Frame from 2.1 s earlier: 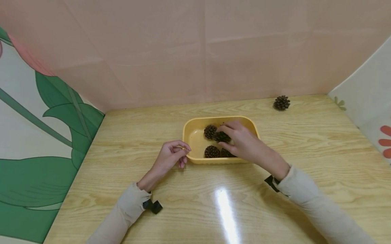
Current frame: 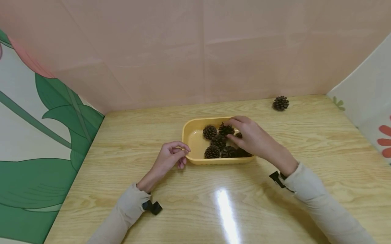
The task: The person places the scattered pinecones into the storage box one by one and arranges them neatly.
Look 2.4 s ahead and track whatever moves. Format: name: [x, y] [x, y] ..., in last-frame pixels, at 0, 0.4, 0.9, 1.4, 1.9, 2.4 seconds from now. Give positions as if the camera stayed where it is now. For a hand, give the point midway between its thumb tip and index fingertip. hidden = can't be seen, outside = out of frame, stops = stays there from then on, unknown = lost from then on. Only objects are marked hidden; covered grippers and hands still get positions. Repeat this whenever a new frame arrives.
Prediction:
right hand: [232, 131] [238, 127] [244, 122] [249, 116] [257, 111] [266, 104]

